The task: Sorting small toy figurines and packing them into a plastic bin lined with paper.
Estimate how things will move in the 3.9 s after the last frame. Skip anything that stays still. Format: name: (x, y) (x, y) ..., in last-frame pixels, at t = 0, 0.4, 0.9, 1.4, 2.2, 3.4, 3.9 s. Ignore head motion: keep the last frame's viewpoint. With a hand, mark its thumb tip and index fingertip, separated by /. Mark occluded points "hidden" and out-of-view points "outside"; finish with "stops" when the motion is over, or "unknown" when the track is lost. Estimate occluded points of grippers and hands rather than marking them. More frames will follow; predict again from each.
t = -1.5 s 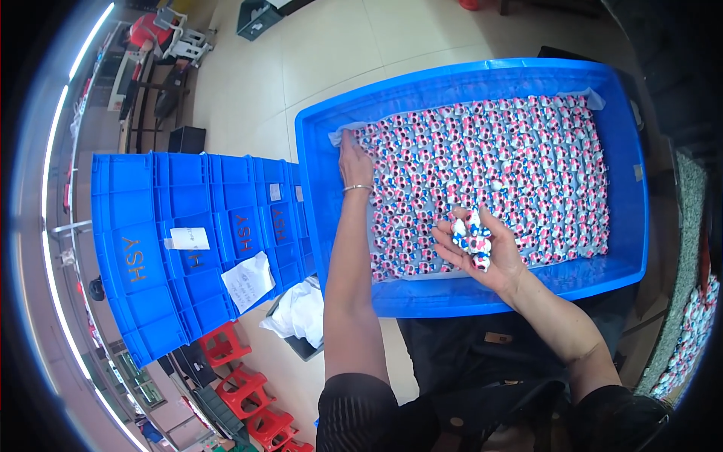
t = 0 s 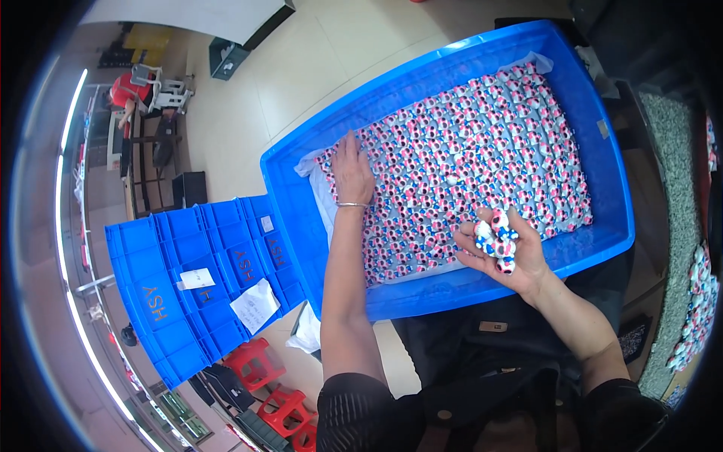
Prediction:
left hand: (362, 153)/(349, 131) (380, 144)/(368, 122) (398, 136)/(386, 114) (421, 131)/(411, 106) (450, 119)/(442, 92) (495, 101)/(490, 74) (528, 103)/(527, 76)
right hand: (512, 205)/(480, 210) (509, 202)/(476, 209) (505, 207)/(470, 214) (502, 211)/(466, 217) stops

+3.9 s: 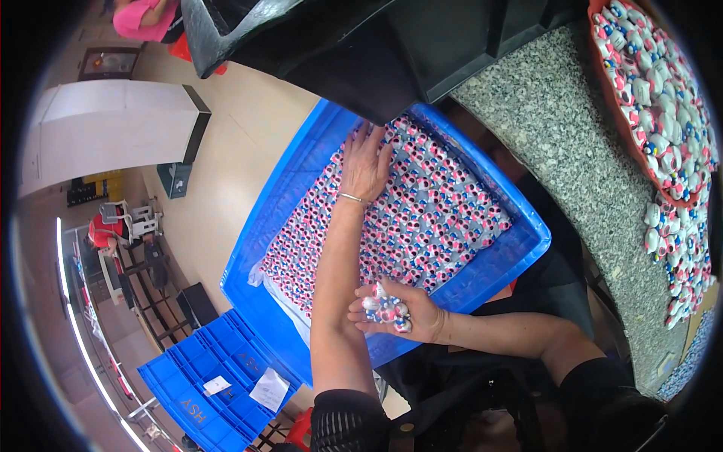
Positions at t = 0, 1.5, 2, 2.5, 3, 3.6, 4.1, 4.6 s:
handful of white, pink and blue figurines: (386, 308) (359, 325) (328, 294) (331, 301) (337, 295) (334, 294) (336, 304) (334, 297)
small white, pink and blue figurine: hidden (347, 325) (314, 292) (306, 296) (284, 286) hidden hidden hidden
small white, pink and blue figurine: hidden hidden (326, 282) (325, 290) (331, 285) (327, 282) (277, 294) (262, 284)
left hand: (389, 146)/(379, 119) (273, 272)/(266, 267) (275, 282)/(269, 276) (301, 297)/(296, 285) (282, 289)/(279, 283) (307, 288)/(295, 276) (271, 294)/(270, 287) (282, 296)/(277, 283)
right hand: (383, 280)/(357, 295) (340, 296)/(336, 318) (311, 266)/(302, 285) (311, 273)/(305, 293) (316, 270)/(308, 286) (313, 264)/(308, 282) (313, 270)/(309, 297) (313, 262)/(303, 288)

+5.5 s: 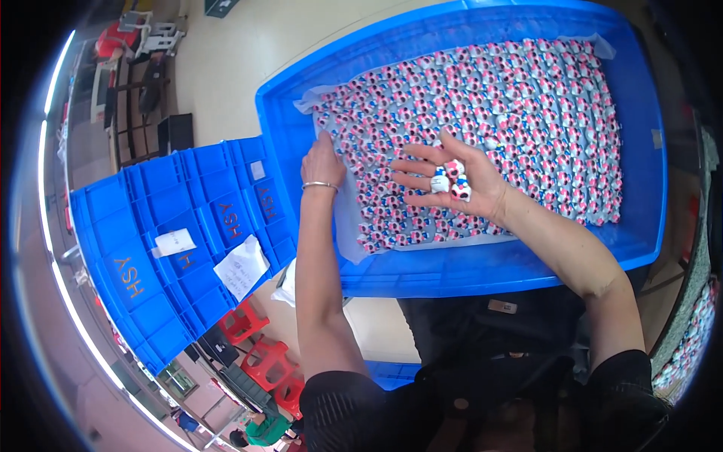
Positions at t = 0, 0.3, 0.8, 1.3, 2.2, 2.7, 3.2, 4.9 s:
small white, pink and blue figurine: (441, 182) (443, 179) (428, 187) (325, 147) hidden hidden hidden hidden
small white, pink and blue figurine: (454, 168) (457, 167) (445, 176) (448, 174) (333, 162) hidden hidden hidden
small white, pink and blue figurine: (461, 191) (462, 188) (455, 195) (455, 193) (442, 174) (417, 169) hidden hidden
left hand: (335, 157)/(328, 143) (384, 163)/(379, 142) (427, 189)/(431, 177) (334, 164)/(333, 153) (337, 180)/(338, 170) (412, 181)/(416, 166) (337, 184)/(334, 175) unknown
right hand: (444, 129)/(405, 150) (451, 126)/(408, 144) (440, 139)/(405, 159) (441, 134)/(400, 154) (447, 125)/(403, 145) (446, 139)/(406, 156) (564, 353)/(545, 325) unknown

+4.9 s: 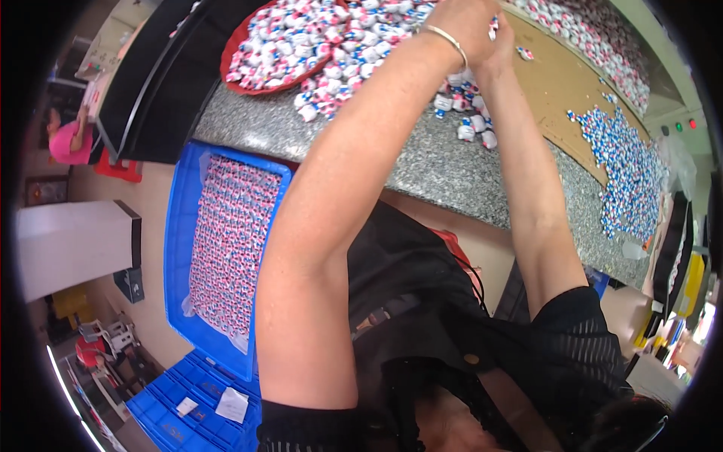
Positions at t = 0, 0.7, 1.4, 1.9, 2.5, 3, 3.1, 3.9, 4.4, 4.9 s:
handful of white, pink and blue figurines: (493, 28) (216, 227) (228, 295) (228, 302) (237, 304) (234, 303) stops
small white, pink and blue figurine: hidden (192, 271) (241, 339) (234, 334) hidden hidden hidden hidden hidden hidden
small white, pink and blue figurine: hidden hidden (221, 304) (222, 311) (228, 322) (244, 333) hidden hidden hidden hidden
left hand: (483, 32)/(490, 11) (198, 271)/(190, 261) (243, 337)/(238, 332) (245, 341)/(241, 337) (227, 326)/(225, 319) (253, 342)/(250, 336) (250, 342)/(247, 336) (242, 350)/(237, 343) (266, 352)/(270, 348) (262, 350)/(263, 344)
right hand: (496, 8)/(471, 1) (204, 201)/(189, 217) (214, 279)/(213, 293) (217, 287)/(214, 301) (225, 289)/(223, 305) (221, 289)/(221, 305) stops

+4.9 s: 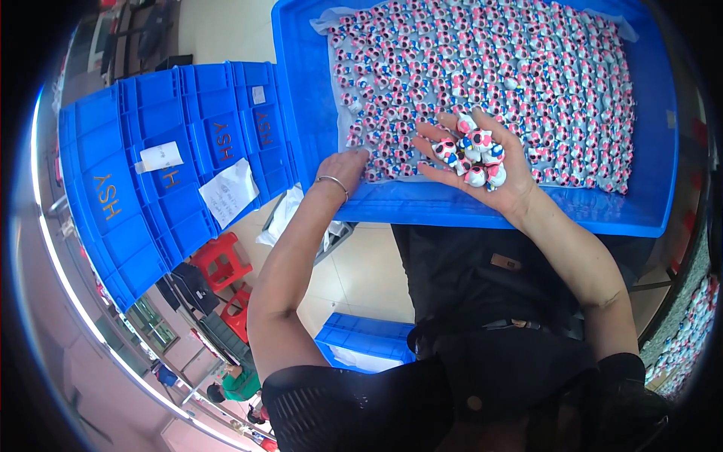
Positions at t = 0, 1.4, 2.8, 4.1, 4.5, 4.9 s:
handful of white, pink and blue figurines: (474, 154) (480, 154) (482, 148) (485, 142) (484, 145) (477, 141)
small white, pink and blue figurine: (445, 149) (355, 140) hidden hidden hidden hidden
left hand: (353, 167)/(360, 160) (353, 159)/(355, 152) (345, 153)/(353, 137) (351, 114)/(356, 103) (352, 114)/(356, 108) (362, 120)/(366, 102)
right hand: (478, 107)/(443, 116) (482, 106)/(448, 113) (492, 104)/(461, 111) (493, 100)/(461, 106) (490, 106)/(461, 110) (485, 100)/(444, 100)

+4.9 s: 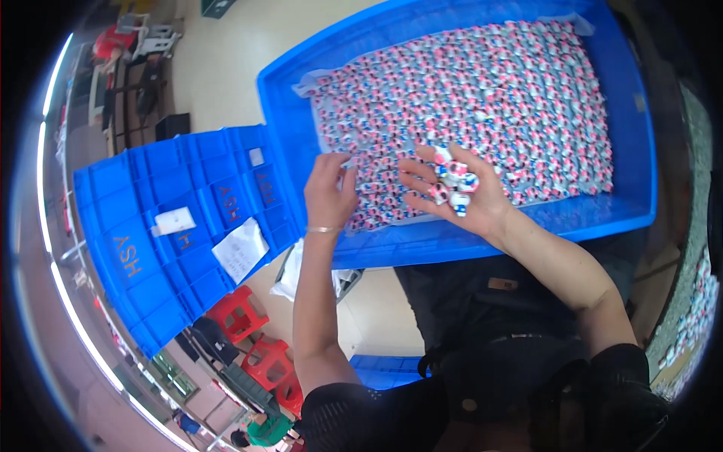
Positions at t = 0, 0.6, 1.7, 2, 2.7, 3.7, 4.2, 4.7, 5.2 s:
handful of white, pink and blue figurines: (453, 182) (453, 192) (451, 194) (452, 197) (598, 281) hidden hidden hidden hidden
small white, pink and blue figurine: (456, 171) (426, 169) (327, 109) (330, 108) hidden hidden hidden hidden hidden
left hand: (350, 176)/(351, 159) (419, 184)/(424, 160) (332, 110)/(328, 106) (330, 110)/(327, 105) (393, 258)/(397, 248) (368, 302)/(370, 297) (325, 299)/(340, 296) (359, 289)/(362, 287) (327, 238)/(327, 245)
right hand: (454, 143)/(418, 150) (448, 155)/(422, 165) (444, 158)/(419, 170) (445, 160)/(418, 172) (619, 260)/(611, 236) unknown

